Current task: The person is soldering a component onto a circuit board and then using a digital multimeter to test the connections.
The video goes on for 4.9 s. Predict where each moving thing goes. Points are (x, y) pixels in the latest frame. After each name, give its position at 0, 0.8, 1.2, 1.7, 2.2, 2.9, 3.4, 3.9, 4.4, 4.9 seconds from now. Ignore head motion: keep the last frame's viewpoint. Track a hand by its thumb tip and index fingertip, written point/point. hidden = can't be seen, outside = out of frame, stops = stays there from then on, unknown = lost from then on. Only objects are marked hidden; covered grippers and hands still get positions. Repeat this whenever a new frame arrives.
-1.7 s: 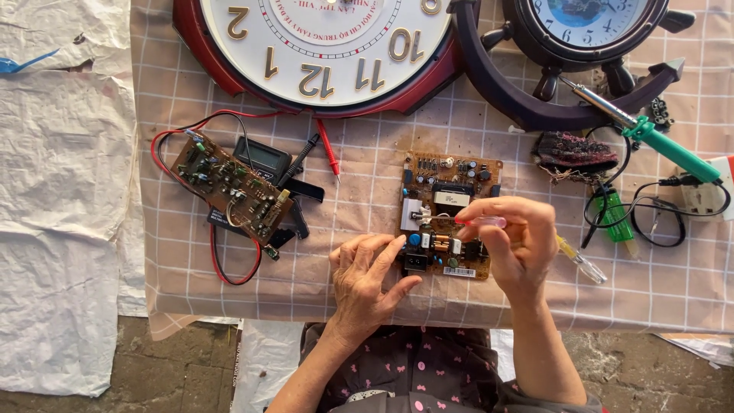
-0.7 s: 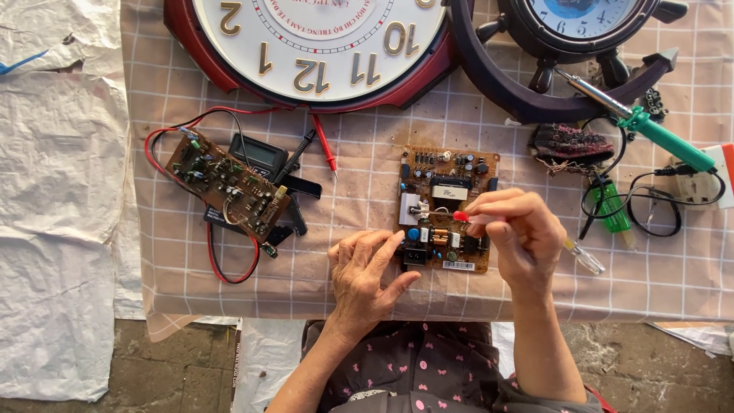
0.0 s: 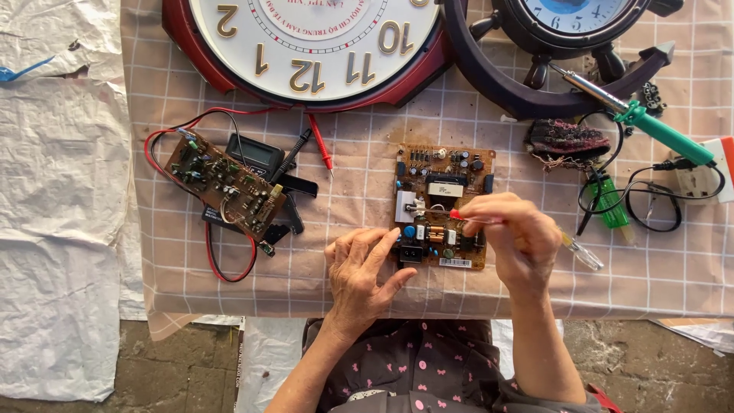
right hand: (485, 222)/(473, 216) (491, 221)/(485, 210) (489, 223)/(481, 210) (491, 224)/(484, 204) (505, 213)/(473, 202) (494, 220)/(486, 204) (504, 213)/(473, 204) (496, 220)/(473, 213) (502, 218)/(477, 209) (491, 227)/(476, 211)

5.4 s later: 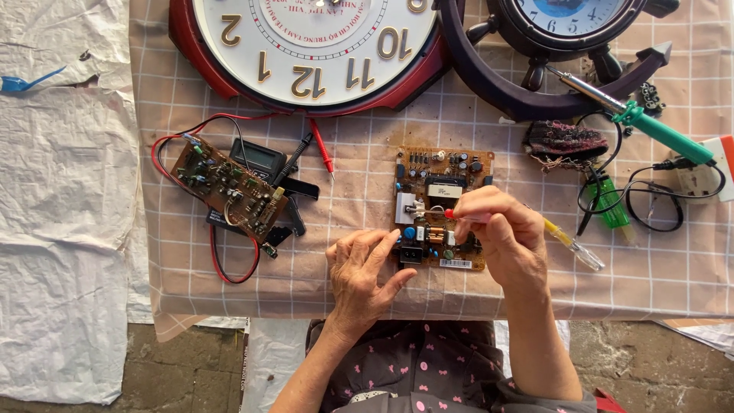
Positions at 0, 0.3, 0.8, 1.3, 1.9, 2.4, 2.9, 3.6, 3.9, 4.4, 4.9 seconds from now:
screwdriver with red and clear handle: (450, 213) (452, 219) (459, 217) (483, 220) (537, 209) (531, 207) (518, 207) stops
square brown circuit board with heatsink: (443, 209) (443, 209) (443, 209) (443, 209) (442, 218) (440, 213) (426, 207) (420, 206) (417, 202) stops
green-handled soldering iron: (631, 115) (631, 115) (631, 115) (631, 115) (631, 115) (631, 115) (631, 115) (679, 125) (683, 144) (541, 189) (529, 188)
left hand: (417, 270)/(398, 233) (414, 273)/(395, 236) (371, 268)/(380, 238) (368, 235)/(374, 205) (403, 224)/(401, 196) (408, 220)/(397, 189) (400, 216)/(397, 190) (385, 218)/(373, 196) (382, 216)/(370, 195) (384, 215)/(387, 190) (385, 213)/(387, 187)
right hand: (496, 217)/(467, 214) (479, 234)/(481, 217) (483, 226)/(494, 218) (522, 220)/(513, 222) (579, 230)/(578, 231) (545, 226)/(559, 226) (711, 231)/(699, 235) outside outside/(708, 186) (640, 178)/(588, 177) (622, 183)/(573, 176)

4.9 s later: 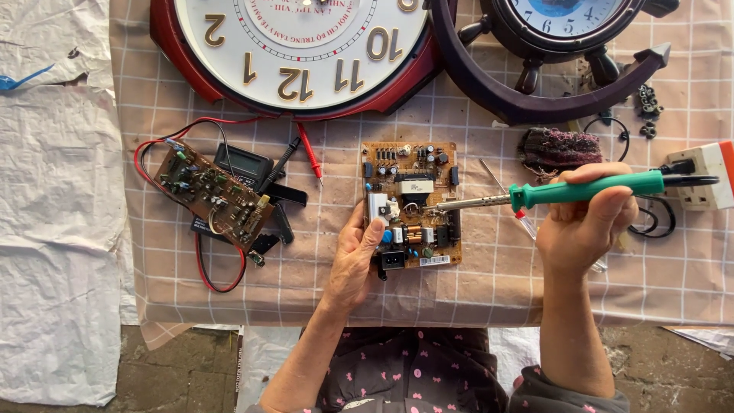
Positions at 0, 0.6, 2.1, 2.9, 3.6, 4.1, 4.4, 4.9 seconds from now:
green-handled soldering iron: (526, 196) (522, 202) (510, 207) (506, 208) (508, 206) (509, 203) (539, 200) (525, 196)
right hand: (623, 193)/(573, 184) (609, 207)/(565, 194) (556, 216)/(555, 187) (537, 221)/(550, 192) (529, 217)/(550, 193) (533, 209)/(551, 187) (584, 201)/(577, 180) (563, 197)/(561, 179)

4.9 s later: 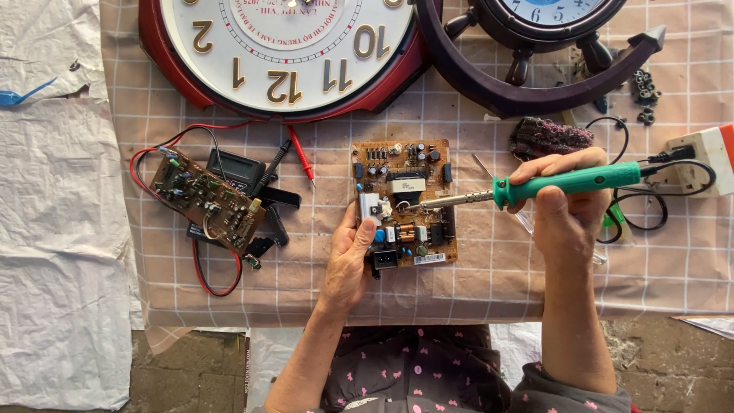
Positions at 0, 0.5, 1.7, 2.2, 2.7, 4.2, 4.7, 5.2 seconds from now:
green-handled soldering iron: (510, 192) (516, 190) (516, 197) (498, 226) (499, 215) (504, 221) stops
right hand: (550, 191)/(549, 172) (557, 188)/(556, 170) (555, 196)/(560, 179) (523, 245)/(539, 225) (524, 236)/(550, 205) (534, 229)/(556, 214) (532, 231)/(553, 219) (533, 231)/(553, 220)

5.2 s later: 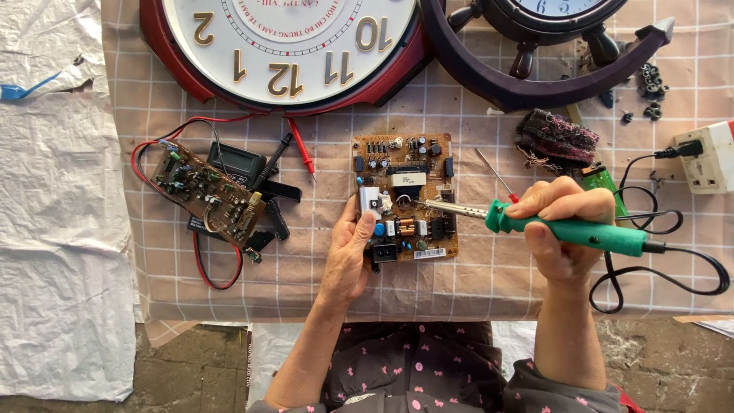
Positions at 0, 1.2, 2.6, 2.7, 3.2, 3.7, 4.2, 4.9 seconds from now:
green-handled soldering iron: (505, 218) (535, 202) (604, 140) (606, 142) (592, 146) stops
left hand: (369, 212)/(373, 185) (369, 216)/(375, 188) (382, 215)/(383, 191) (383, 215)/(376, 182) (372, 232)/(348, 196) (108, 237)/(105, 222) (211, 176)/(207, 180) (255, 166)/(252, 164)
right hand: (532, 226)/(553, 216) (577, 197)/(591, 191) (659, 164)/(649, 155) (655, 170)/(658, 171) (650, 224)/(687, 185) (607, 228)/(617, 217) (315, 169)/(314, 156) (294, 146)/(289, 130)

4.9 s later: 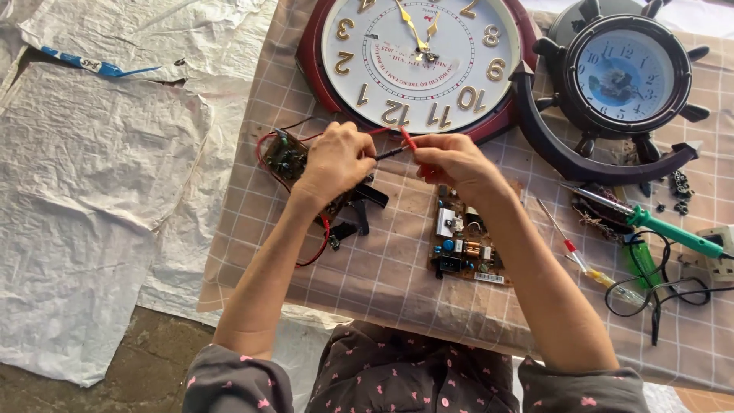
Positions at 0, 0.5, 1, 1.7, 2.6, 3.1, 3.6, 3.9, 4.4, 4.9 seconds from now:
red multimeter probe: (415, 153) (468, 182) (455, 216) (480, 54) (531, 185) (643, 237) (592, 276) (580, 262) (553, 244) (512, 259)
black multimeter probe: (388, 154) (435, 195) (458, 230) (456, 58) (510, 195) (623, 252) (578, 284) (581, 270) (537, 247) hidden
long narrow brown circuit board: (292, 164) (292, 164) (292, 164) (338, 167) stops
left hand: (372, 165)/(371, 163) (409, 188)/(421, 182) (439, 227)/(451, 218) (338, 200)/(338, 168) (249, 200)/(197, 189) (429, 391)/(425, 362) (537, 350)/(538, 312) (578, 275)/(584, 295) (541, 268)/(546, 277) (522, 258)/(521, 255)
right hand: (417, 154)/(409, 145) (488, 190)/(477, 172) (465, 231)/(446, 223) (476, 69)/(462, 62) (548, 197)/(515, 183) (665, 245)/(634, 236) (609, 285)/(581, 265) (592, 266)/(580, 250) (533, 254)/(513, 252) (521, 275)/(512, 290)

